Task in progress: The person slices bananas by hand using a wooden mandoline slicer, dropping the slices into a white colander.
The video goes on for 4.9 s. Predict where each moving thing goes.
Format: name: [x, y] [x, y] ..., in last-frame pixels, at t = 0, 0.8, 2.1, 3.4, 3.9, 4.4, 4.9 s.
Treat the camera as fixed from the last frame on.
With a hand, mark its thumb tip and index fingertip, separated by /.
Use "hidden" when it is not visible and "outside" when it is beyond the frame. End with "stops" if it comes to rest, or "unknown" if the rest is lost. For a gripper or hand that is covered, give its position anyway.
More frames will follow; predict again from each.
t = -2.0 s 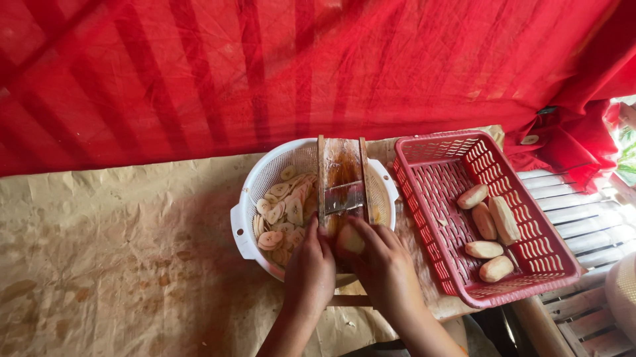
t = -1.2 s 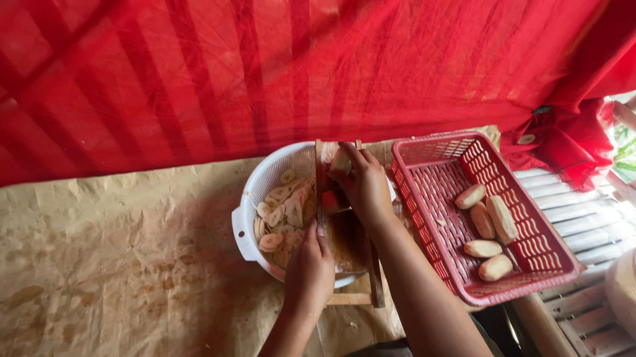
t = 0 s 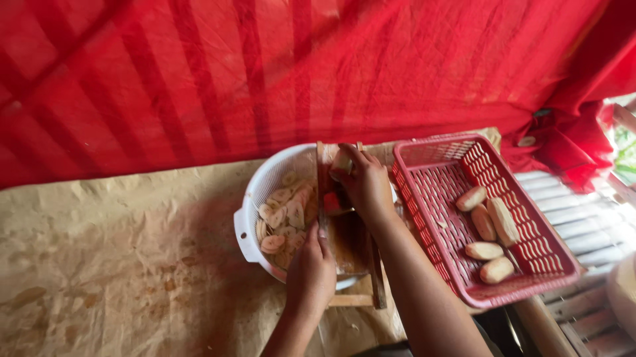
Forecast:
peeled banana: [343, 163] [345, 212] [348, 235] [413, 194] [355, 173] [354, 228] [354, 243]
right hand: [335, 173]/[343, 145] [346, 227]/[350, 194] [350, 249]/[354, 213] [409, 199]/[421, 180] [350, 181]/[358, 158] [354, 235]/[359, 210] [352, 253]/[356, 223]

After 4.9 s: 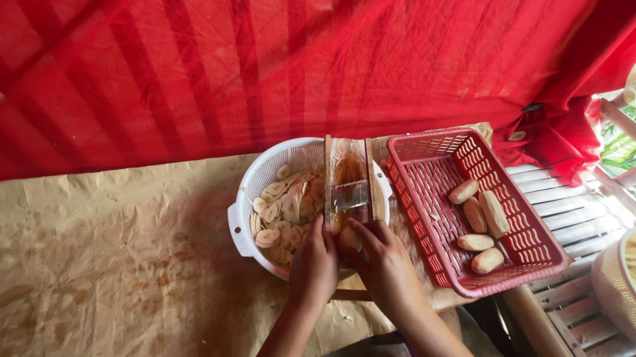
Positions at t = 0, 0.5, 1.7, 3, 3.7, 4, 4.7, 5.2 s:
peeled banana: [350, 239] [345, 222] [358, 234] [347, 197] [348, 185] [347, 191] [354, 171] [349, 246]
right hand: [347, 250]/[351, 219] [346, 233]/[347, 206] [360, 242]/[360, 214] [346, 207]/[350, 181] [341, 197]/[351, 170] [345, 198]/[347, 173] [353, 177]/[357, 157] [359, 254]/[356, 232]

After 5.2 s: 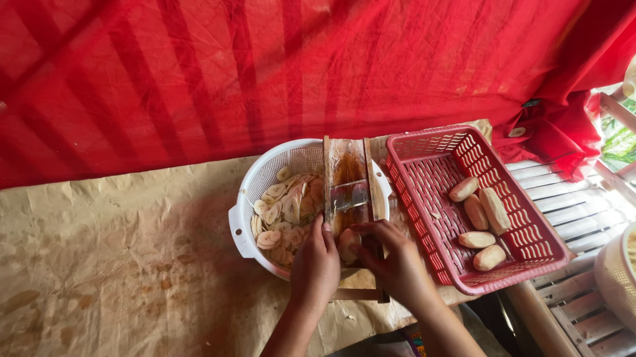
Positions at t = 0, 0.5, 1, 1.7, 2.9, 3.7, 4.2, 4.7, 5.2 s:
peeled banana: [349, 244] [353, 237] [364, 232] [350, 221] [359, 193] [355, 214] [354, 176] [350, 224] [348, 226]
small banana fragment: hidden hidden hidden hidden [347, 214] [330, 232] hidden hidden hidden
left hand: [328, 225]/[325, 213] [337, 239]/[321, 210] [353, 248]/[344, 244] [334, 241]/[318, 211] [350, 238]/[346, 220] [330, 239]/[320, 235] [331, 245]/[319, 224] [332, 246]/[318, 222] [331, 243]/[316, 219]
right hand: [358, 251]/[355, 230] [353, 254]/[353, 223] [370, 246]/[368, 221] [356, 232]/[356, 203] [360, 202]/[365, 176] [357, 223]/[357, 197] [358, 186]/[356, 160] [352, 230]/[359, 205] [346, 248]/[349, 214]

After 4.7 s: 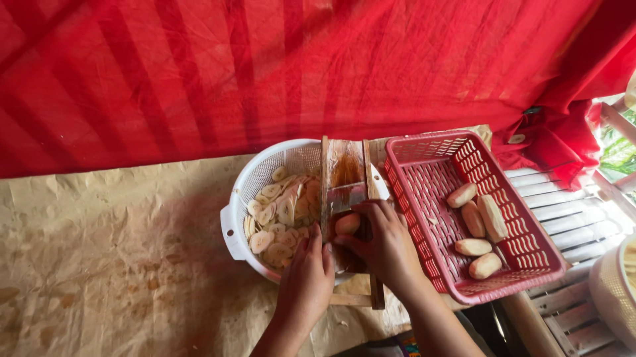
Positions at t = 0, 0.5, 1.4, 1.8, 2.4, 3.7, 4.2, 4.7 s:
peeled banana: [347, 225] [345, 227] [344, 219] [348, 217] [342, 223] [338, 210] [340, 237] [336, 214]
right hand: [348, 232]/[356, 206] [342, 250]/[346, 215] [344, 229]/[345, 221] [348, 223]/[348, 211] [345, 238]/[342, 227] [339, 222]/[336, 216] [342, 250]/[336, 233] [339, 229]/[333, 216]

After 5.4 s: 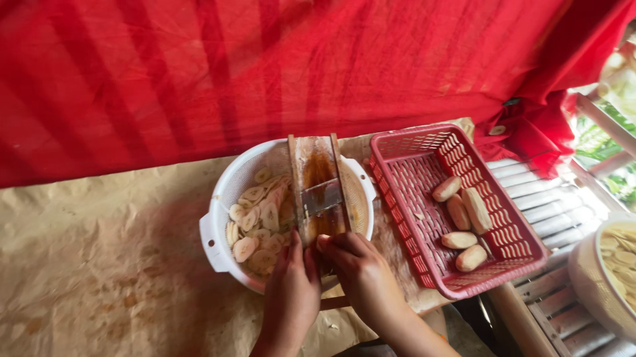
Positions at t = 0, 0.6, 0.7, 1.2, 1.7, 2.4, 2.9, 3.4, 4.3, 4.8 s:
peeled banana: [323, 240] [323, 243] [319, 225] [319, 236] [313, 187] [314, 215] [313, 224] [311, 201] [319, 216] [317, 196]
right hand: [324, 250]/[318, 232] [322, 261]/[318, 245] [322, 249]/[315, 232] [326, 258]/[315, 236] [313, 197]/[309, 185] [316, 227]/[310, 206] [315, 239]/[312, 217] [311, 206]/[309, 188] [321, 224]/[319, 206] [319, 202]/[316, 187]

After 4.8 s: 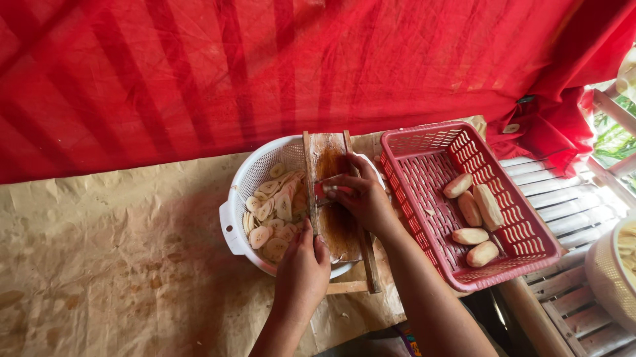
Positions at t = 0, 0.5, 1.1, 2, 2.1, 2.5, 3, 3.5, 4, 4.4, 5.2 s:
peeled banana: [329, 189] [329, 202] [329, 208] [327, 202] [329, 198] [329, 202] [325, 193] [328, 194] hidden hidden hidden
large peeled banana: [487, 206] [487, 206] [487, 206] [487, 206] [487, 206] [487, 206] [487, 206] [487, 206] [487, 206] [489, 204] [334, 151]
left hand: [320, 237]/[306, 218] [320, 237]/[308, 214] [319, 244]/[306, 224] [321, 238]/[308, 216] [318, 238]/[306, 219] [317, 238]/[304, 219] [316, 236]/[303, 213] [317, 236]/[304, 217] [317, 238]/[306, 216] [317, 235]/[305, 215] [317, 236]/[300, 205]
right hand: [330, 195]/[328, 181] [328, 207]/[328, 194] [332, 214]/[332, 201] [327, 204]/[330, 198] [329, 199]/[331, 196] [327, 204]/[331, 195] [324, 194]/[327, 193] [328, 194]/[332, 194] [411, 153]/[409, 141] [479, 204]/[495, 187] [324, 157]/[338, 131]

